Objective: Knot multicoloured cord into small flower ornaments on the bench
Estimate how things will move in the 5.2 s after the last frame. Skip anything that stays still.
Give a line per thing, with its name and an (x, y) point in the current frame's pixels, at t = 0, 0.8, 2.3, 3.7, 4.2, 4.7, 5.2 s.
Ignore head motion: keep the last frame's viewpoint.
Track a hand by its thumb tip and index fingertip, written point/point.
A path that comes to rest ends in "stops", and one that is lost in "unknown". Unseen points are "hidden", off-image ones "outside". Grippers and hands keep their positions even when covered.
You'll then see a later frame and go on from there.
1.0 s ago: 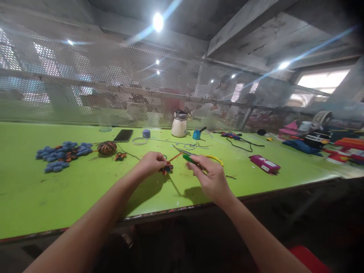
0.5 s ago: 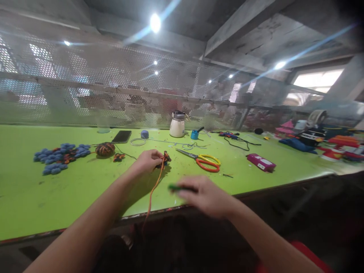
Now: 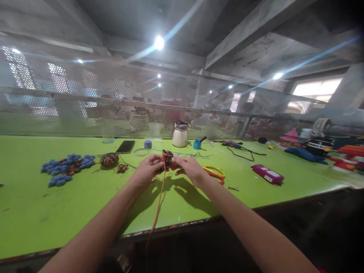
multicoloured cord flower with trailing strands: (167, 160) (165, 167) (149, 158) (156, 164) (162, 166) (165, 166) (166, 165)
left hand: (168, 163)/(163, 160) (168, 158)/(171, 163) (152, 153)/(155, 154) (158, 162)/(160, 160) (162, 165)/(163, 163) (166, 165)/(165, 167) (166, 157)/(163, 170)
right hand: (174, 156)/(169, 166) (163, 154)/(160, 157) (151, 181)/(158, 191) (156, 169)/(166, 173) (165, 159)/(163, 157) (169, 156)/(166, 160) (172, 152)/(169, 157)

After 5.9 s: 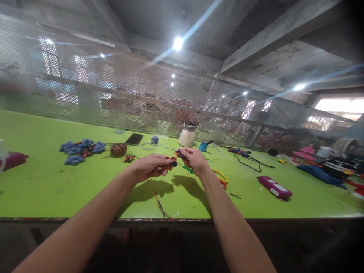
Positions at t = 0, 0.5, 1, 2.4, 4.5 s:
multicoloured cord flower with trailing strands: (174, 162) (174, 163) (174, 164) (162, 157) (162, 156)
left hand: (173, 161)/(172, 167) (172, 161)/(174, 169) (176, 160)/(176, 168) (165, 153)/(168, 151) (163, 153)/(163, 154)
right hand: (178, 149)/(178, 154) (178, 149)/(177, 154) (177, 150)/(176, 153) (161, 163)/(160, 167) unknown

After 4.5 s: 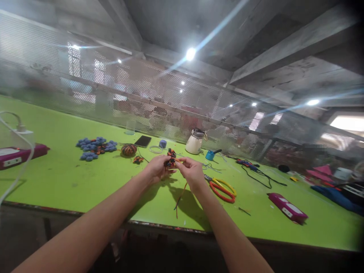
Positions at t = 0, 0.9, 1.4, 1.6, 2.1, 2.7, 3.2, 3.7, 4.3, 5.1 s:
multicoloured cord flower with trailing strands: (171, 161) (177, 168) (178, 168) (178, 169) (178, 168) (178, 168) (177, 170) (177, 168) (176, 166) (178, 169)
green-handled crochet hook: hidden hidden hidden hidden hidden hidden (196, 176) (192, 173) stops
left hand: (172, 158)/(172, 158) (182, 162)/(176, 160) (178, 166)/(178, 164) (180, 166)/(179, 165) (178, 165)/(177, 165) (181, 168)/(176, 166) (181, 168)/(177, 166) (182, 167)/(176, 165) (178, 169)/(177, 166) (178, 169)/(179, 167)

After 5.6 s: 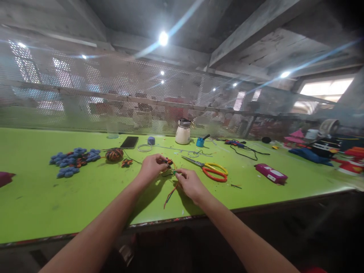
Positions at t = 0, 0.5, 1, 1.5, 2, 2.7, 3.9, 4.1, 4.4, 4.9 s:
multicoloured cord flower with trailing strands: (168, 163) (168, 163) (166, 160) (169, 160) (172, 160) (170, 165) (172, 167) stops
green-handled crochet hook: (174, 172) (174, 172) (173, 171) (173, 166) (175, 166) (176, 166) (179, 157) stops
right hand: (176, 174)/(171, 175) (175, 174)/(172, 173) (171, 172)/(171, 170) (173, 169)/(171, 167) (174, 169)/(172, 168) (175, 169)/(173, 167) (175, 160)/(174, 161) stops

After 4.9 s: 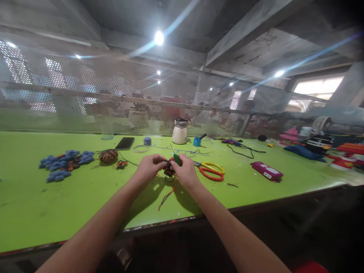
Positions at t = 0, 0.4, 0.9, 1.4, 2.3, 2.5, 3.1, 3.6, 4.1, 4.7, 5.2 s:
green-handled crochet hook: (176, 158) (176, 166) hidden hidden hidden hidden hidden hidden hidden (176, 168) (180, 169)
right hand: (171, 161)/(170, 160) (181, 169)/(171, 162) (184, 172)/(173, 166) (184, 173)/(173, 165) (183, 175)/(173, 167) (183, 173)/(173, 167) (182, 173)/(173, 167) (182, 173)/(173, 168) (181, 174)/(173, 170) (181, 172)/(171, 167) (183, 169)/(177, 165)

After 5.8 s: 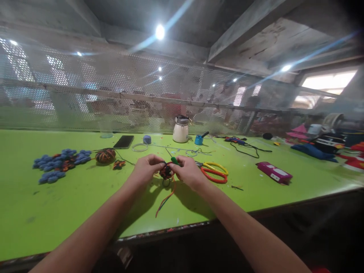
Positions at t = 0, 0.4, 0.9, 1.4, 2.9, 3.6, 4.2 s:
green-handled crochet hook: (173, 160) (178, 159) (178, 159) (178, 161) hidden hidden (169, 167)
right hand: (169, 165)/(172, 169) (171, 163)/(175, 168) (172, 164)/(174, 167) (180, 163)/(172, 156) (185, 171)/(176, 168) (182, 171)/(171, 165) (166, 169)/(169, 167)

